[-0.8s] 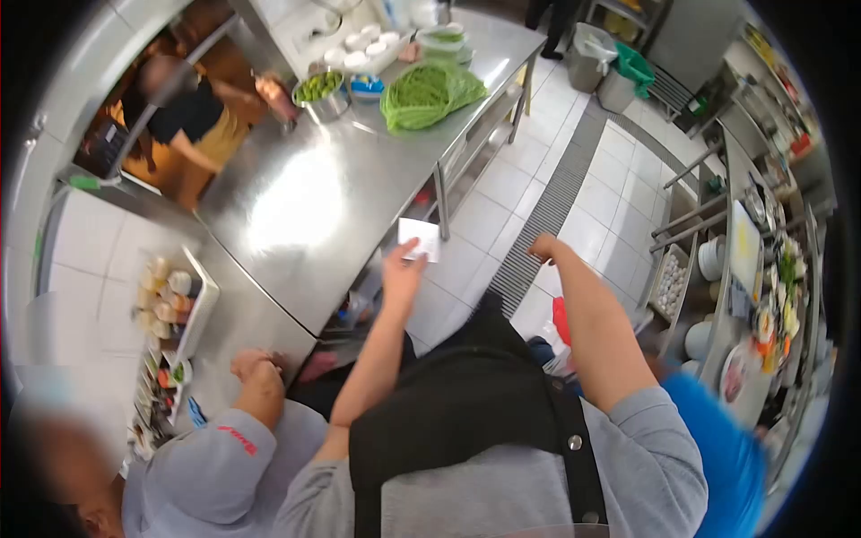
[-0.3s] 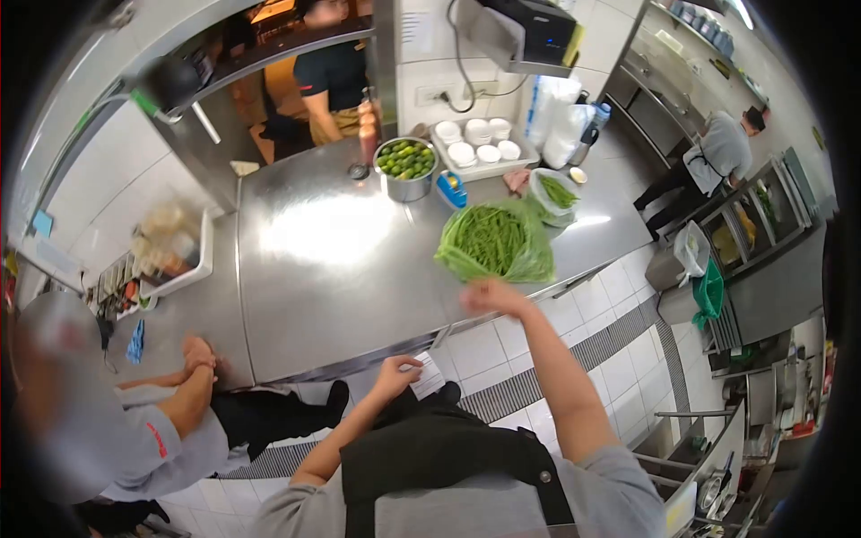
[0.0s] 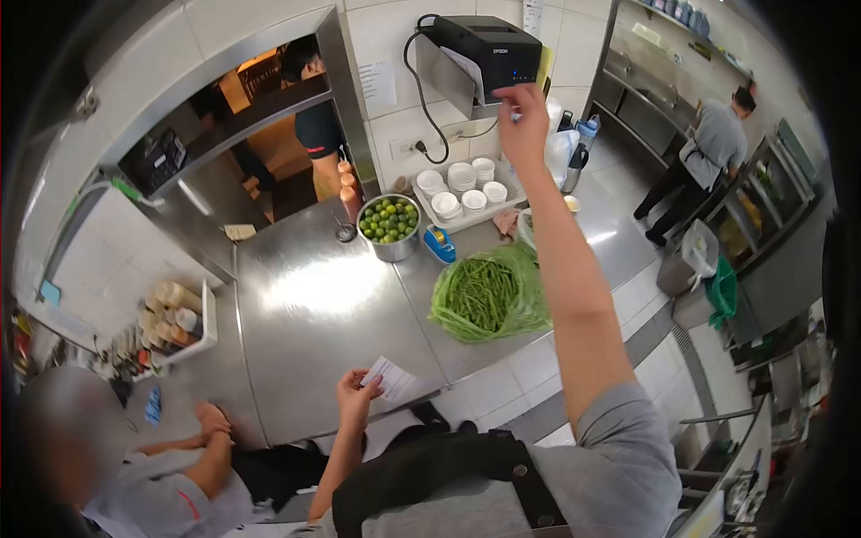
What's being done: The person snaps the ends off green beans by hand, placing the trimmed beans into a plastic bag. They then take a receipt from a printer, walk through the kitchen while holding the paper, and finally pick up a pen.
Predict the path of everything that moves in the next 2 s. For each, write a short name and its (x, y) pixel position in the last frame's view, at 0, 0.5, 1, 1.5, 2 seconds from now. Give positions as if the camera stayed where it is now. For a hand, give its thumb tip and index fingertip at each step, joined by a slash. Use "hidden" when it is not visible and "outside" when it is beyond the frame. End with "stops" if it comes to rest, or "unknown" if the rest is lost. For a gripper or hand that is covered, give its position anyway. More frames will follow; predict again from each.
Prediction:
white paper receipt: (390, 379) (367, 324) (413, 292) (412, 232) (400, 212)
blue pen: hidden (483, 110) (486, 114) (447, 182) (400, 120)
left hand: (378, 379)/(373, 372) (362, 321)/(360, 317) (408, 288)/(407, 287) (420, 190)/(421, 185) (398, 186)/(406, 194)
right hand: (501, 102)/(501, 92) (477, 109)/(478, 91) (476, 107)/(474, 91) (437, 172)/(443, 163) (387, 131)/(390, 145)

